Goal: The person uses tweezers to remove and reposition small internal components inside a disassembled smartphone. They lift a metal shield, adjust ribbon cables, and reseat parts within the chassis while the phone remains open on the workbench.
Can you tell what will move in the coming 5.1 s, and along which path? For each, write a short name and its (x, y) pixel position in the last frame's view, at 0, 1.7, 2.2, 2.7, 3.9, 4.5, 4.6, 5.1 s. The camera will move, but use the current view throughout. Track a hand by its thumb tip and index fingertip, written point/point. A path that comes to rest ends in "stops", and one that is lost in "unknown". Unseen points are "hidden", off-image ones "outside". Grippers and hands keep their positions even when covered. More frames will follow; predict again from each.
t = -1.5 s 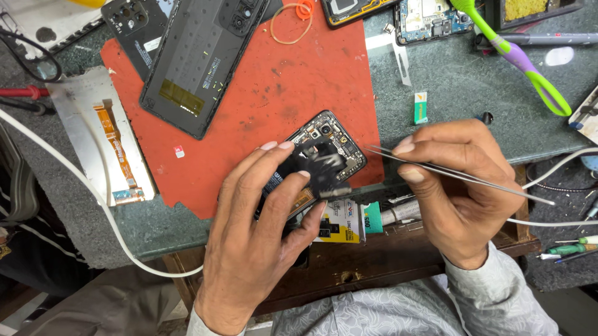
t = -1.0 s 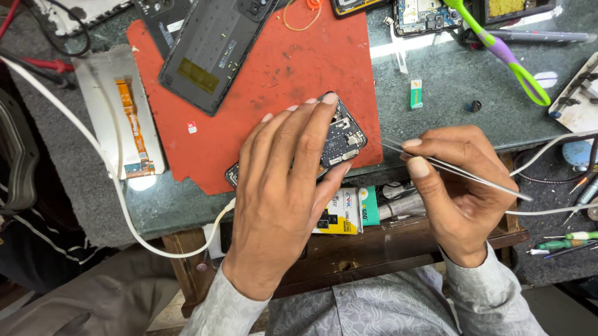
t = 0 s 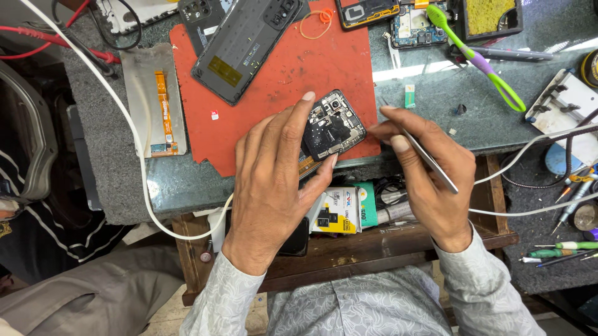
opened black smartphone: (308, 142) (388, 192) (315, 200) (280, 202) (294, 205) stops
metal tweezers: (421, 149) hidden (409, 163) (341, 172) (432, 171) (415, 202) (408, 202) (396, 213)
black motherboard shield plate: (329, 133) (395, 178) (317, 157) (279, 160) (305, 198) stops
white charging cable: (138, 149) (193, 122) (154, 154) (125, 151) (148, 154) (158, 162) (157, 164) (162, 166)
left hand: (333, 163)/(304, 95) (355, 191)/(388, 161) (300, 213)/(288, 136) (274, 191)/(272, 143) (260, 186)/(295, 136) (259, 186)/(289, 138) (258, 187)/(288, 138) (264, 193)/(287, 140)

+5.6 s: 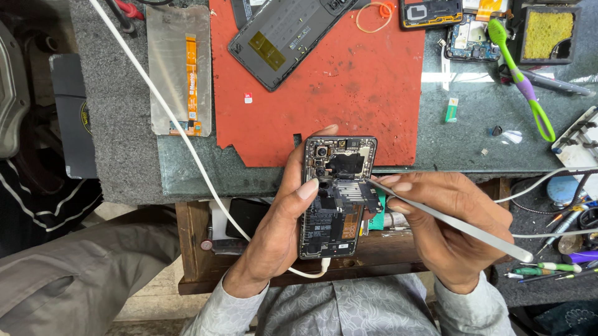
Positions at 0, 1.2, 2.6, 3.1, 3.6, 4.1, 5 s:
opened black smartphone: (336, 197) (340, 205) (350, 225) (344, 228) (340, 231) (341, 234) (336, 244)
metal tweezers: (448, 219) (448, 214) (468, 159) (445, 202) (450, 181) (456, 162) (449, 168)
black motherboard shield plate: (349, 194) (343, 196) (349, 222) (347, 222) (345, 222) (341, 227) (335, 237)
white charging cable: (187, 142) (199, 146) (210, 155) (212, 158) (209, 162) (212, 162) (214, 164)
left hand: (311, 183)/(329, 132) (313, 182)/(331, 133) (348, 233)/(352, 159) (350, 236)/(354, 165) (347, 237)/(347, 165) (346, 244)/(349, 171) (340, 258)/(356, 190)
right hand: (395, 192)/(405, 183) (402, 201)/(410, 197) (406, 170)/(420, 156) (398, 178)/(399, 175) (397, 171)/(400, 168) (403, 180)/(409, 169) (404, 195)/(404, 188)

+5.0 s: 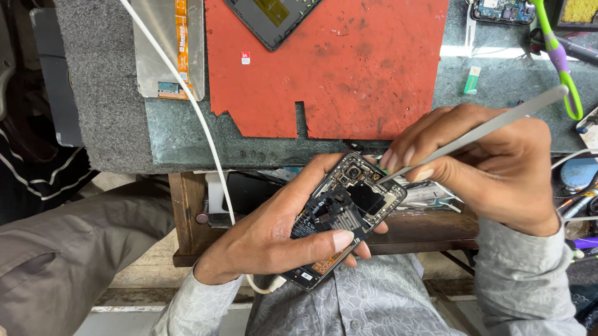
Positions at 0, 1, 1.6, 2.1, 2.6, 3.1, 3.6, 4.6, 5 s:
opened black smartphone: (340, 220) (346, 219) (348, 200) (334, 175) (331, 180) (341, 188) (343, 185) (337, 196) (338, 196)
metal tweezers: (472, 137) (466, 127) (507, 147) (401, 216) (374, 222) (433, 134) (387, 210) (367, 224) (366, 220)
black motherboard shield plate: (340, 213) (346, 215) (346, 196) (338, 166) (339, 170) (355, 143) (353, 135) (360, 139) (362, 140)
white charging cable: (207, 131) (206, 130) (205, 133) (195, 130) (199, 132) (199, 131) (199, 131) (209, 137) (211, 137)
left hand: (346, 235)/(363, 163) (351, 238)/(361, 163) (344, 199)/(356, 138) (294, 144)/(339, 110) (294, 151)/(340, 119) (304, 154)/(351, 119) (300, 147)/(334, 96) (310, 153)/(356, 112) (312, 156)/(360, 117)
right hand: (418, 167)/(419, 160) (419, 158)/(425, 149) (497, 136)/(492, 140) (345, 208)/(371, 150) (345, 196)/(355, 147) (391, 122)/(395, 117) (362, 164)/(369, 144) (355, 175)/(362, 154) (353, 175)/(364, 152)

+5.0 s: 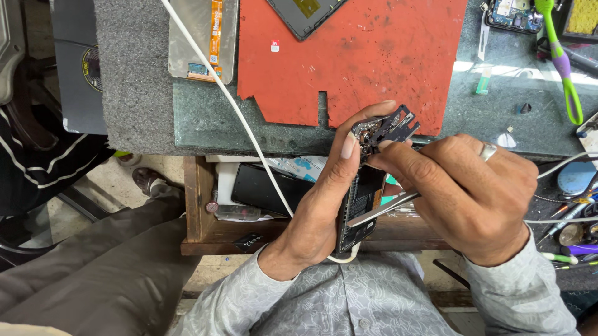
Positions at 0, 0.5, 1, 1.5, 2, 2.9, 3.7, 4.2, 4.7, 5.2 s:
opened black smartphone: (363, 184) (365, 183) (364, 181) (365, 179) (361, 178) (363, 176) (354, 203) (340, 222) (358, 190) (379, 183)
metal tweezers: (391, 206) (386, 213) (521, 202) (438, 220) (423, 218) (419, 211) outside hidden outside (487, 120)
black motherboard shield plate: (391, 130) (394, 135) (370, 136) (370, 133) (363, 129) (363, 123) (339, 151) (323, 172) (344, 127) (389, 119)
white charging cable: (243, 119) (244, 119) (247, 120) (252, 121) (251, 116) (252, 107) (208, 67) (198, 98) (219, 58) (233, 72)
left hand: (343, 142)/(386, 110) (336, 135)/(386, 108) (324, 133)/(377, 100) (332, 129)/(371, 96) (325, 129)/(362, 92) (323, 129)/(363, 93) (301, 156)/(341, 127) (280, 179)/(313, 153) (299, 135)/(340, 100) (336, 112)/(389, 81)
right hand: (378, 164)/(393, 140) (379, 164)/(387, 147) (458, 184)/(431, 163) (387, 197)/(401, 181) (377, 187)/(389, 169) (379, 185)/(383, 163) (531, 159)/(523, 121) outside unknown

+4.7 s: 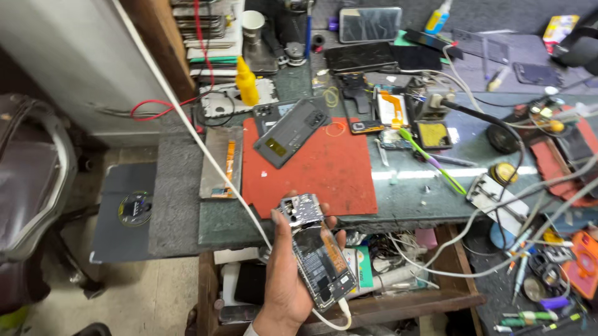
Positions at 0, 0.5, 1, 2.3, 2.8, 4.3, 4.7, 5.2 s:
opened black smartphone: (317, 253) (328, 243) (311, 236) (308, 194) (328, 240) (321, 248) stops
metal tweezers: (438, 111) (372, 195) (390, 155) (406, 195) (410, 197) (403, 250) (397, 260) (386, 266)
black motherboard shield plate: (301, 210) (323, 200) (357, 122) (363, 132) stops
white charging cable: (224, 177) (232, 183) (224, 192) (223, 176) (237, 186) (226, 209) (224, 210) (222, 213)
left hand: (273, 217)/(297, 196) (293, 199)/(323, 182) (313, 233)/(318, 195) (323, 217)/(288, 181) (339, 252)/(324, 216) (315, 258)/(304, 219) (313, 240)/(309, 227) (311, 241)/(304, 227)
right hand: (507, 156)/(524, 118) (343, 230)/(352, 199) (357, 139)/(373, 119) (378, 191)/(377, 183) (378, 207)/(391, 197) (380, 258)/(381, 255) (369, 262)/(372, 252) (356, 262)/(359, 252)

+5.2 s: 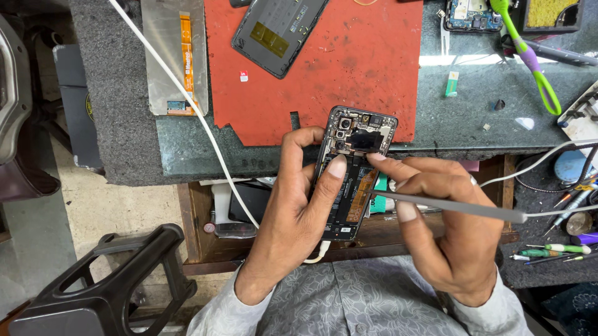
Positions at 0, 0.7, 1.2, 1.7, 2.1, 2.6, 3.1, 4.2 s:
opened black smartphone: (351, 174) (349, 173) (269, 121) (263, 138) (270, 151) (362, 133) (369, 123) (368, 127)
metal tweezers: (448, 204) (464, 148) (396, 185) (364, 204) hidden hidden hidden (426, 115)
white charging cable: (206, 127) (205, 130) (185, 100) (170, 98) (207, 100) stops
gray phone back cover with yellow tape: (280, 22) (280, 22) (280, 22) (280, 22) (280, 22) (285, 15) (293, 11) (293, 11)
left hand: (337, 163)/(328, 139) (334, 166)/(324, 141) (273, 145)/(235, 102) (258, 147)/(218, 110) (265, 156)/(242, 124) (366, 137)/(352, 84) (375, 137)/(363, 92) (377, 133)/(372, 79)
right hand: (401, 194)/(409, 182) (427, 168)/(423, 158) (403, 213)/(381, 185) (338, 212)/(341, 215) (371, 195)/(395, 149) (395, 98)/(403, 101) (505, 64)/(465, 69) (415, 110)/(381, 105)

